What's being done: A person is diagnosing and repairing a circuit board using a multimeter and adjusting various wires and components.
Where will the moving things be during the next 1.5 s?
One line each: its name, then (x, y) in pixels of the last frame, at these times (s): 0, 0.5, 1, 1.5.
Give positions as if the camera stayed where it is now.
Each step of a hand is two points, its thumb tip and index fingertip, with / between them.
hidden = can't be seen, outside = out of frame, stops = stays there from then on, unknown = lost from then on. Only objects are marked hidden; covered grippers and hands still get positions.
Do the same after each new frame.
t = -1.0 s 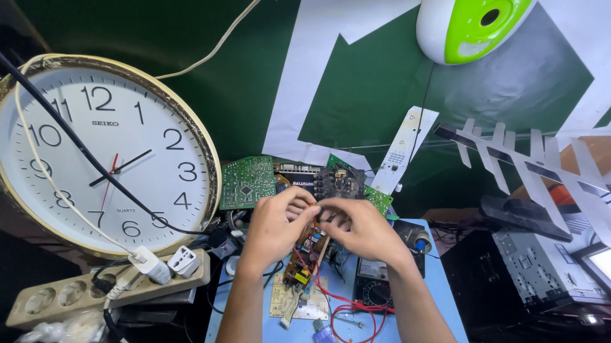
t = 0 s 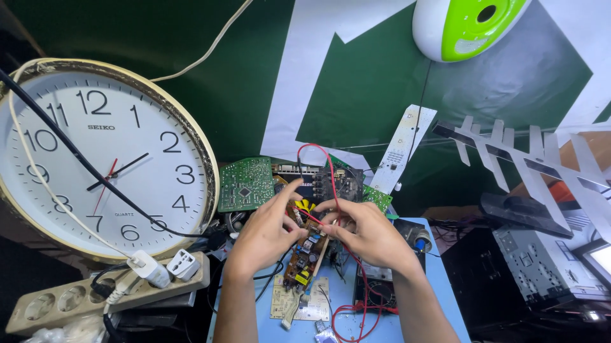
red multimeter test lead: (317, 219) (318, 214) (304, 225) (291, 238)
left hand: (301, 231)/(298, 181) (287, 196)/(284, 186) (290, 196)/(271, 152) (305, 224)/(314, 233)
right hand: (325, 228)/(315, 211) (346, 203)/(348, 164) (307, 222)/(308, 233) (314, 208)/(304, 195)

